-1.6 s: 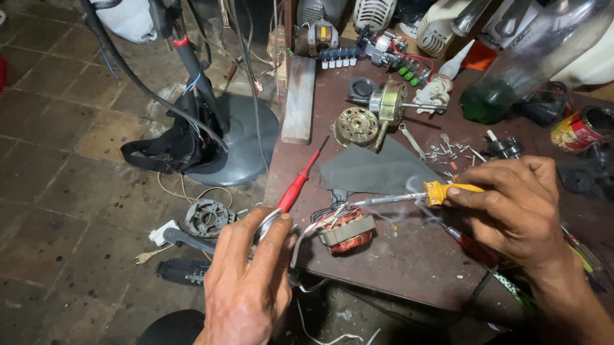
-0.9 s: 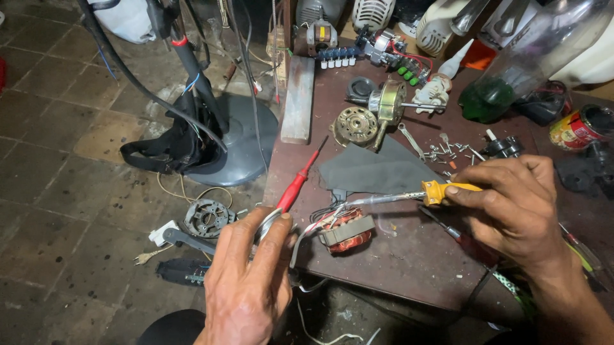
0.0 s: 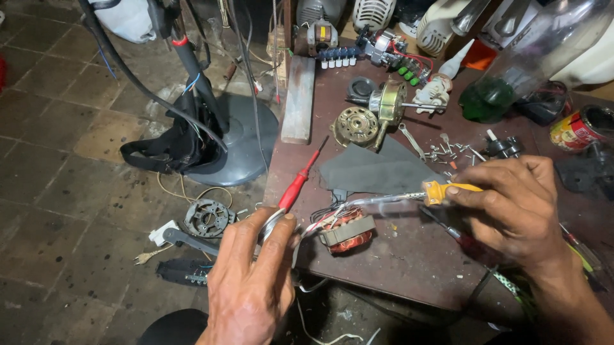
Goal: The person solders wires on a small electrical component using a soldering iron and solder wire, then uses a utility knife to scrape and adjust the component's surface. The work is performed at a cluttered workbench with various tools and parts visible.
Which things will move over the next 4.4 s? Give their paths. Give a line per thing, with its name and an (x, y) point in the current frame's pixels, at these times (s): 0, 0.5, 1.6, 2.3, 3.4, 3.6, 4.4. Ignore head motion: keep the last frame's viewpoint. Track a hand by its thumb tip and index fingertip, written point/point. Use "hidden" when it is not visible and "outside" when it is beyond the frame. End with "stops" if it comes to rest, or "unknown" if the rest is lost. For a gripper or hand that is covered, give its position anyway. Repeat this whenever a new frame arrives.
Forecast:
white spool of solder wire: (272, 224) (272, 224) (275, 224) (276, 223) (256, 220) stops
left hand: (293, 240)/(290, 216) (294, 241)/(291, 216) (295, 240)/(292, 215) (295, 241)/(292, 215) (281, 233)/(276, 212) stops
right hand: (461, 197)/(453, 196) (467, 202)/(453, 195) (459, 200)/(453, 195) (466, 198)/(455, 195) (465, 201)/(456, 194) (474, 204)/(456, 195) (468, 196)/(455, 194)

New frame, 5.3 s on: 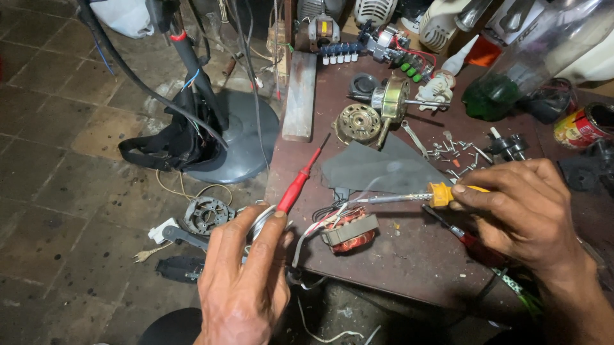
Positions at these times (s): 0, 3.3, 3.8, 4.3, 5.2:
yellow-handled soldering iron: (439, 195) hidden hidden outside outside
white spool of solder wire: (261, 221) (280, 165) stops
copper-wound motor stator with wires: (349, 230) (363, 237) (364, 231) (368, 233) (372, 224)
left hand: (284, 235)/(280, 215) (350, 266)/(346, 275) (337, 273)/(344, 259) (343, 261)/(339, 244) (364, 236)/(333, 222)

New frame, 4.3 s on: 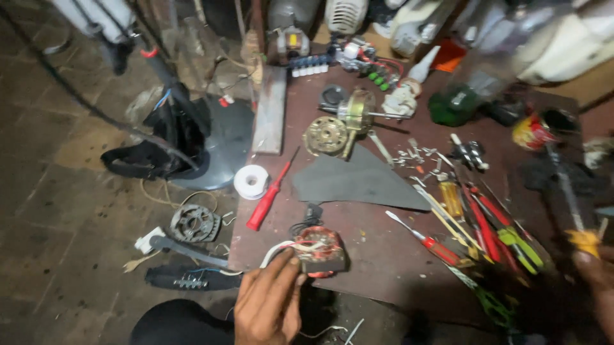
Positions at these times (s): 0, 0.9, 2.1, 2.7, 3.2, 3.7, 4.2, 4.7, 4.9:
yellow-handled soldering iron: (581, 238) (572, 263) (575, 268) (575, 268) (575, 268) (575, 268) (575, 268) hidden hidden
copper-wound motor stator with wires: (319, 252) (320, 238) (292, 301) (287, 316) (293, 324) (292, 331) (292, 329) (289, 324) (288, 323)
slim yellow utility knife: (442, 213) (442, 213) (445, 200) (369, 288) (360, 297) (369, 305) (359, 307) (349, 306) (346, 307)
left hand: (301, 275)/(296, 261) (322, 251)/(294, 238) (320, 325)/(254, 298) (315, 335)/(253, 313) (303, 336)/(258, 329) (310, 340)/(259, 337) (305, 343)/(259, 335) (311, 324)/(257, 330) (302, 336)/(252, 331)
right hand: (582, 256)/(583, 253) (567, 274)/(579, 281) (448, 217)/(451, 201) (391, 301)/(379, 279) (373, 313)/(368, 293) (375, 331)/(353, 302) (368, 333)/(345, 304) (353, 323)/(339, 306) (352, 324)/(337, 308)

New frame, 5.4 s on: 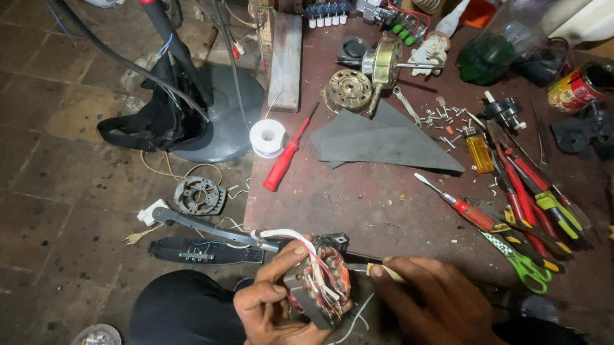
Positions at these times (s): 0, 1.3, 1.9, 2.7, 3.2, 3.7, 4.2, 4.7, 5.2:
slim yellow utility knife: (386, 271) (386, 271) (385, 271) (386, 271) (371, 268) (372, 268) (382, 271) (381, 273) (370, 269)
left hand: (345, 284)/(284, 289) (329, 304)/(280, 298) (331, 299)/(278, 298) (331, 303)/(282, 299) (339, 293)/(282, 295) (333, 314)/(273, 280) (334, 316)/(271, 281) (338, 305)/(278, 290) (343, 314)/(281, 295)
right hand: (390, 292)/(377, 274) (400, 297)/(376, 273) (393, 295)/(374, 267) (383, 283)/(377, 265) (384, 281)/(378, 262) (377, 276)/(376, 263) (382, 283)/(377, 266) (388, 295)/(373, 273) (376, 281)/(374, 268)

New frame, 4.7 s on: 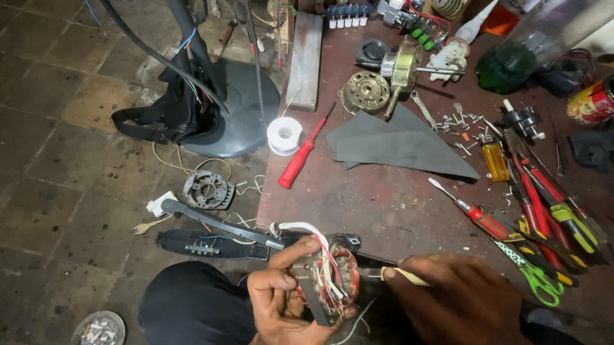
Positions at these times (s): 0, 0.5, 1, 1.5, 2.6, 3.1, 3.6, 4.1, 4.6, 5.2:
copper-wound motor stator with wires: (327, 282) (328, 288) (328, 285) (338, 293) (351, 305) (342, 304) (336, 303) (327, 293) (320, 282) (333, 269)
slim yellow utility knife: (397, 275) (387, 270) (386, 270) (417, 267) (406, 267) (407, 268) (405, 266) (408, 268) (407, 267) (395, 272)
left hand: (354, 304)/(294, 286) (360, 313)/(297, 291) (350, 317)/(289, 279) (364, 291)/(306, 308) outside (337, 314)/(312, 330) (326, 325)/(304, 320) (373, 309)/(287, 293) (359, 314)/(278, 281) (371, 290)/(295, 298)
right hand: (403, 297)/(388, 274) (392, 282)/(391, 269) (391, 286)/(390, 270) (376, 278)/(366, 272) (373, 286)/(373, 283) (365, 285)/(362, 285) (368, 281)/(366, 287) (368, 281)/(373, 291) (363, 279)/(368, 286) (342, 312)/(344, 237)

